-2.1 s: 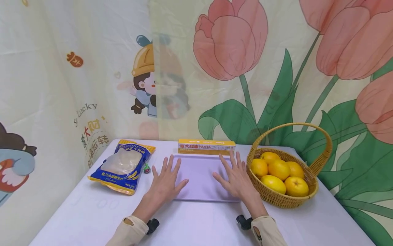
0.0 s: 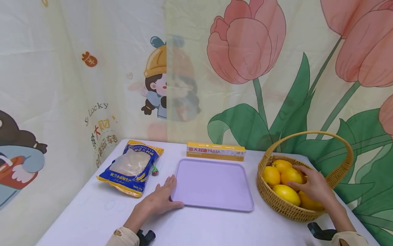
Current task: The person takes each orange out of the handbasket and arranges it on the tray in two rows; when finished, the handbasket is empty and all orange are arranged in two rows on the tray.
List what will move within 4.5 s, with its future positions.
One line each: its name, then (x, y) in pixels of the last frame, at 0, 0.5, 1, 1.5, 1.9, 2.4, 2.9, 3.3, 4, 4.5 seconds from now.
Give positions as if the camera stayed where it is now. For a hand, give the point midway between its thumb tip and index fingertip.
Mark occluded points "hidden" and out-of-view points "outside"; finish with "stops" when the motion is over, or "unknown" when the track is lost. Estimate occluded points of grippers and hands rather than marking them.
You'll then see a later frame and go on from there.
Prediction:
orange: (291, 177) (296, 172) (254, 166) (221, 157) (206, 159) (197, 160) (192, 161) stops
right hand: (292, 174) (298, 168) (256, 162) (222, 154) (205, 155) (194, 157) (189, 158) (188, 158) (189, 159) (202, 164)

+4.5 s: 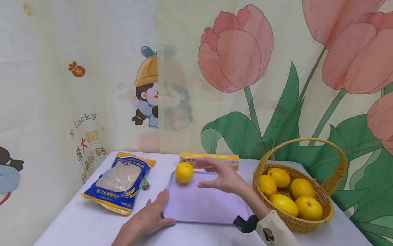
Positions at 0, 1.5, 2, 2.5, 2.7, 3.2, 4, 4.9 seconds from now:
orange: (279, 178) (279, 178) (277, 176) (276, 175) (275, 175) (279, 169) (284, 174) (217, 172)

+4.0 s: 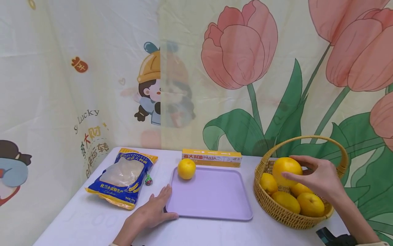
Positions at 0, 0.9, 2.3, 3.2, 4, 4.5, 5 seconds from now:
orange: (287, 172) (220, 169) (209, 168) stops
right hand: (286, 165) (219, 164) (207, 164) (205, 163) (211, 160) (242, 166) (284, 166)

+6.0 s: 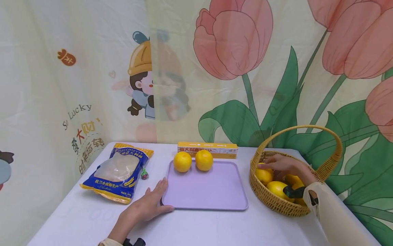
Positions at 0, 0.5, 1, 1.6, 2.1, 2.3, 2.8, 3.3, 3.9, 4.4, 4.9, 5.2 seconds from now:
orange: (264, 174) (266, 169) (274, 166) (272, 159) (254, 152) (247, 151) (233, 149) (226, 154) (225, 160) stops
right hand: (261, 170) (265, 166) (274, 161) (273, 155) (255, 148) (248, 146) (233, 145) (226, 150) (225, 157) stops

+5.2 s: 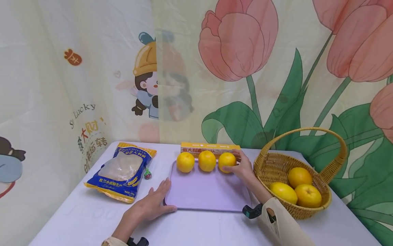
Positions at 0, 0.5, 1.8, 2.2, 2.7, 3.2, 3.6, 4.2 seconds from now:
orange: (300, 178) (300, 178) (300, 178) (293, 176) (279, 168) (278, 167) (283, 168) (268, 173)
right hand: (227, 159) (238, 160) unknown

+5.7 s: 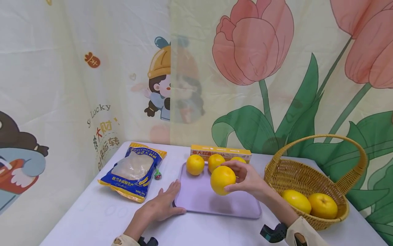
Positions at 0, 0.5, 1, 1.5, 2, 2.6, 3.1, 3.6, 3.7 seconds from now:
orange: (223, 180) (206, 186) (199, 192) (198, 193) stops
right hand: (222, 177) (205, 183) (196, 189) (194, 190) (194, 192) stops

